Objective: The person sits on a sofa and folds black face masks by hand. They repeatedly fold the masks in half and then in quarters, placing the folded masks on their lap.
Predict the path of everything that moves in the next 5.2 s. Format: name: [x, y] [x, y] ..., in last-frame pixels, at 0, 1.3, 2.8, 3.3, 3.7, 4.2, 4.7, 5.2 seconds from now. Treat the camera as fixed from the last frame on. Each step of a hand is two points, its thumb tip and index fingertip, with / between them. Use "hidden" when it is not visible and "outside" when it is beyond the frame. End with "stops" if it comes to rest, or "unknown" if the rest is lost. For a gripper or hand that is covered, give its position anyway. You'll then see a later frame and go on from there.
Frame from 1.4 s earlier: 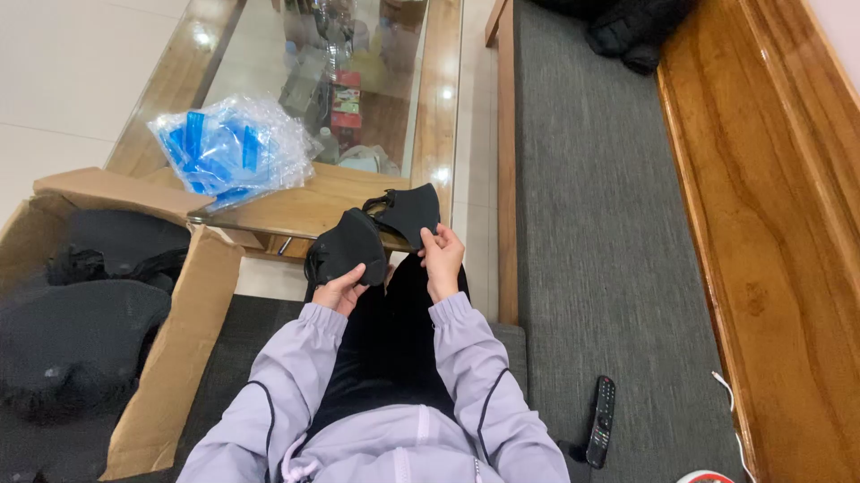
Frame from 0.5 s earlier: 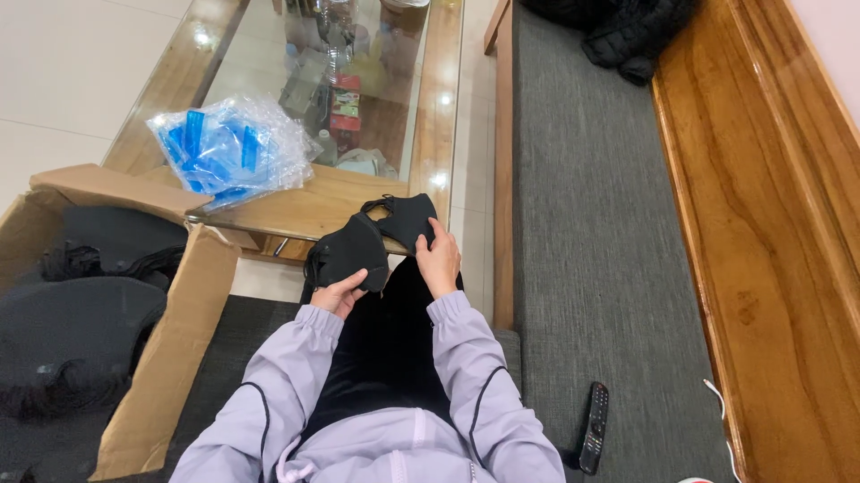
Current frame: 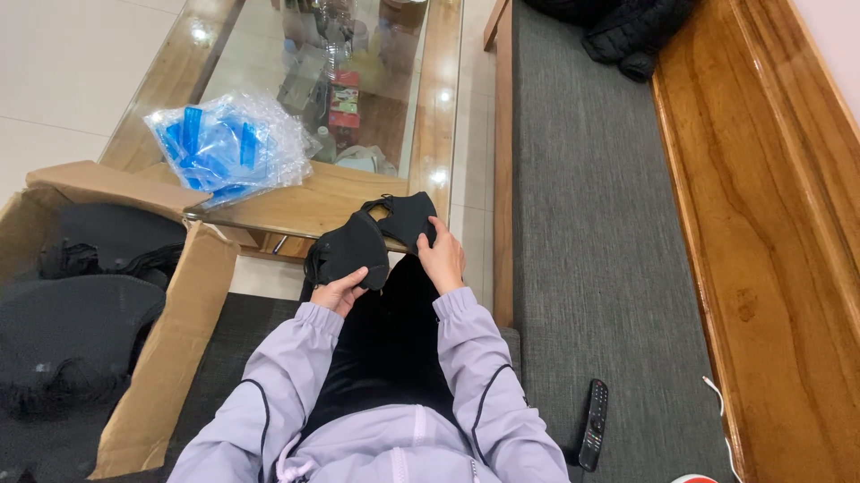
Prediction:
black face mask: hidden hidden [393, 213] [410, 216] stops
right hand: [422, 235]/[432, 217] [375, 244]/[385, 211] [413, 241]/[416, 235] [426, 239]/[431, 234] [426, 233]/[439, 220] [422, 237]/[430, 220] [417, 234]/[428, 218] [377, 258]/[392, 223]

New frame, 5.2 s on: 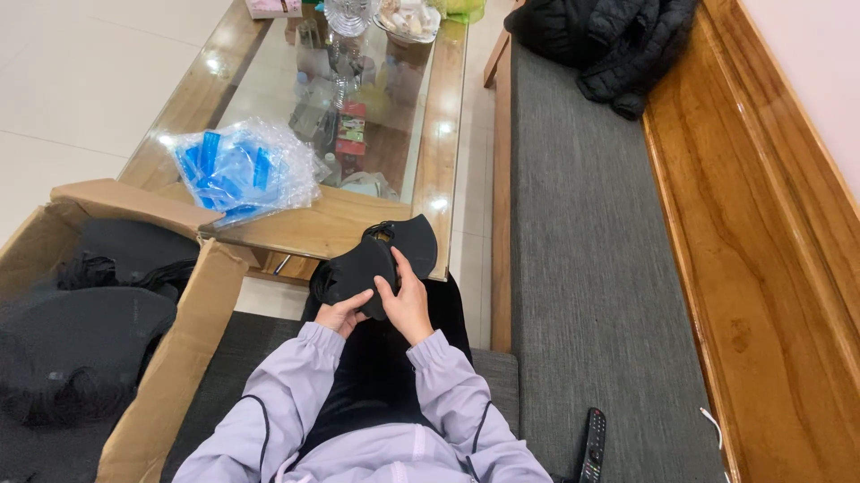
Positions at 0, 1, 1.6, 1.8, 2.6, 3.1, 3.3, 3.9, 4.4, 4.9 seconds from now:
black face mask: hidden hidden [368, 257] [369, 256] [410, 237] stops
right hand: [377, 280]/[393, 246] [380, 261]/[381, 252] [377, 289]/[374, 279] [385, 280]/[384, 272] [423, 255]/[430, 252] [419, 257]/[426, 245] [420, 260]/[427, 246] [421, 260]/[428, 246] [399, 253]/[394, 243] [377, 259]/[377, 252]

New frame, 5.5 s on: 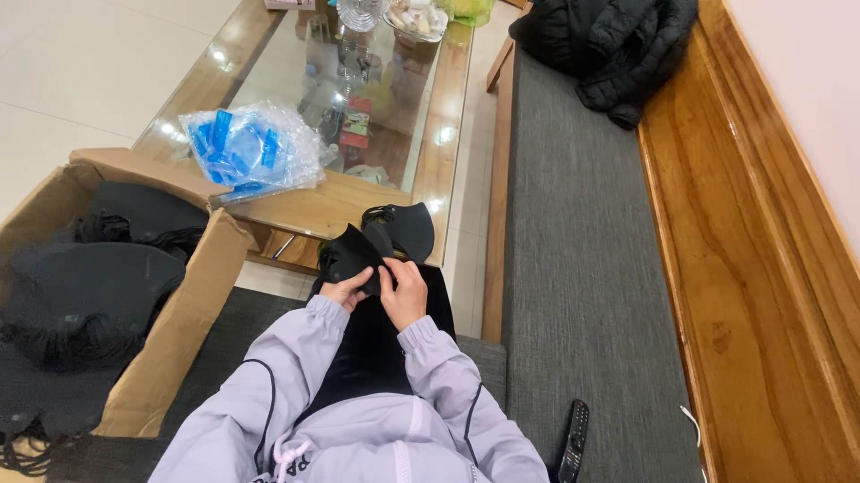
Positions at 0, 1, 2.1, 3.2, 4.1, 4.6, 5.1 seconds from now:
black face mask: [372, 244] [412, 226] stops
black face mask: hidden hidden hidden hidden hidden [366, 242] [388, 225]
right hand: [383, 266]/[382, 259] [425, 241]/[432, 236] [423, 245]/[428, 233] [380, 264]/[395, 233] [381, 247]/[382, 244] [374, 268]/[371, 258] [405, 249]/[407, 244]

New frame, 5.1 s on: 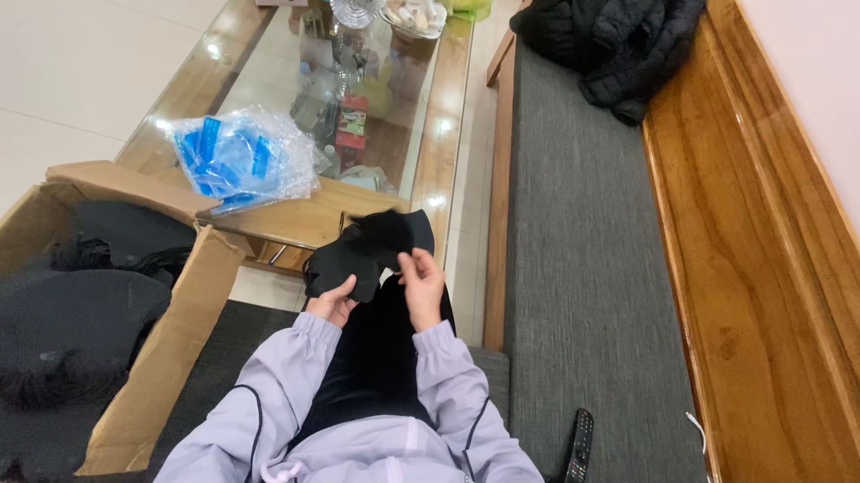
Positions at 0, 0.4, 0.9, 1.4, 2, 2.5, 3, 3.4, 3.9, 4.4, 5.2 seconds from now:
stack of black face masks: [339, 272] [340, 265] [347, 268] [351, 268] [351, 269] [357, 271] [350, 279] [341, 275] [337, 273] [340, 265] [348, 267]
black face mask: [384, 233] [405, 233] [405, 234] [407, 233] [409, 234] [409, 234] [409, 234] [409, 234] [409, 234] hidden hidden
black face mask: hidden hidden hidden hidden hidden hidden hidden [367, 256] [364, 260] [406, 233] [406, 233]
left hand: [359, 276]/[356, 273] [354, 277]/[349, 267] [361, 283]/[353, 270] [364, 282]/[355, 268] [365, 280]/[355, 267] [373, 287]/[361, 270] [380, 292]/[365, 271] [369, 282]/[354, 266] [364, 281]/[352, 267] [354, 277]/[355, 270] [360, 282]/[351, 269]
right hand: [402, 256]/[405, 251] [420, 252]/[424, 248] [422, 255]/[429, 243] [419, 255]/[428, 243] [389, 254]/[404, 237] [377, 267]/[393, 237] [379, 259]/[377, 250] [371, 273]/[372, 267] [386, 267]/[387, 258] [422, 251]/[422, 249] [420, 250]/[425, 241]

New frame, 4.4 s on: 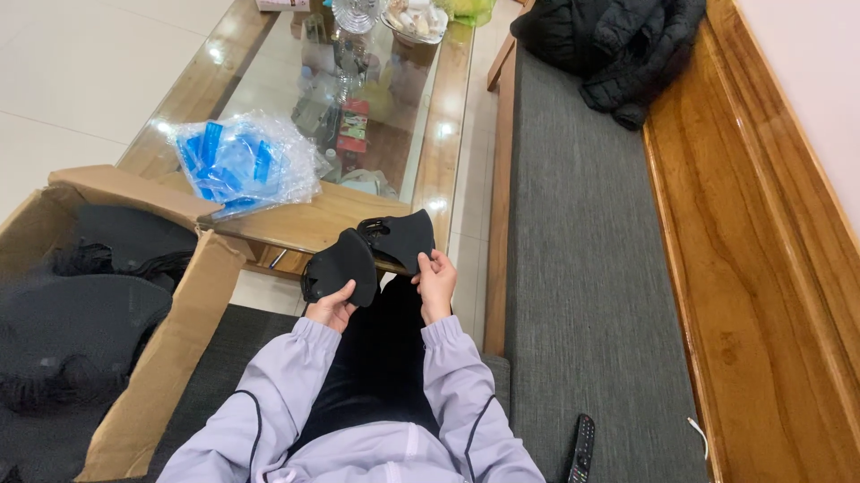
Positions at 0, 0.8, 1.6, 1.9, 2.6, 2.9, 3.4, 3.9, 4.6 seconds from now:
stack of black face masks: [340, 270] [348, 272] [352, 274] [355, 275] [352, 285] [349, 284] [339, 279] [343, 277] [340, 271]
black face mask: hidden hidden hidden hidden hidden hidden [366, 260] [364, 254] [403, 239]
left hand: [355, 281]/[355, 274] [360, 286]/[352, 274] [366, 285]/[355, 269] [369, 292]/[356, 272] [377, 299]/[362, 276] [377, 299]/[361, 275] [367, 289]/[355, 272] [365, 290]/[353, 273] [354, 288]/[348, 280]
right hand: [422, 256]/[422, 253] [420, 255]/[425, 245] [382, 264]/[400, 243] [379, 275]/[392, 247] [382, 264]/[382, 245] [381, 263]/[383, 259] [371, 276]/[371, 268] [383, 272]/[383, 266] [416, 254]/[422, 247]

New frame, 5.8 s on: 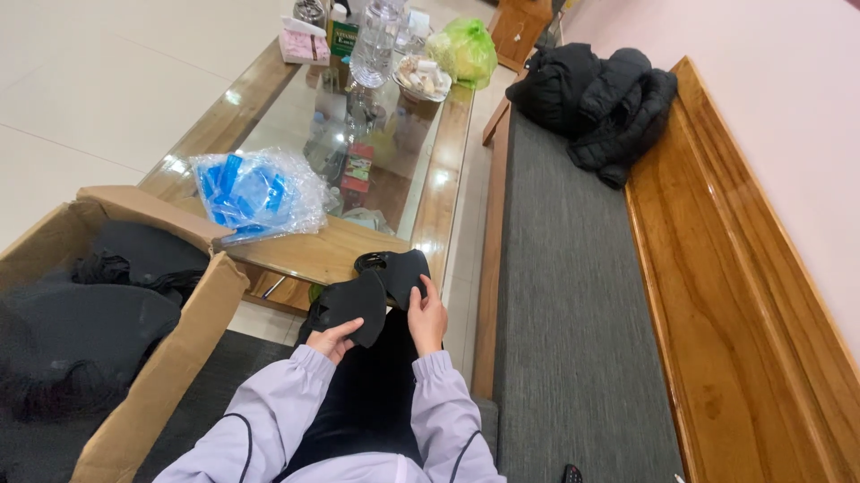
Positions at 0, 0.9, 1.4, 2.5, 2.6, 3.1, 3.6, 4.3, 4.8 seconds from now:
black face mask: hidden hidden hidden hidden [368, 293] [365, 288] [388, 271] [402, 273] [402, 274]
left hand: [364, 323]/[351, 304] [370, 324]/[357, 305] [377, 330]/[364, 312] [371, 329]/[361, 312] [366, 323]/[355, 309] [363, 324]/[353, 309] [355, 323]/[350, 318] [355, 331]/[349, 322] [365, 333]/[356, 317]
right hand: [414, 290]/[420, 277] [377, 311]/[390, 285] [384, 303]/[387, 280] [373, 309]/[381, 299] [370, 313]/[376, 302] [376, 312]/[377, 306] [405, 293]/[409, 289] [417, 292]/[426, 285] [414, 293]/[417, 283]

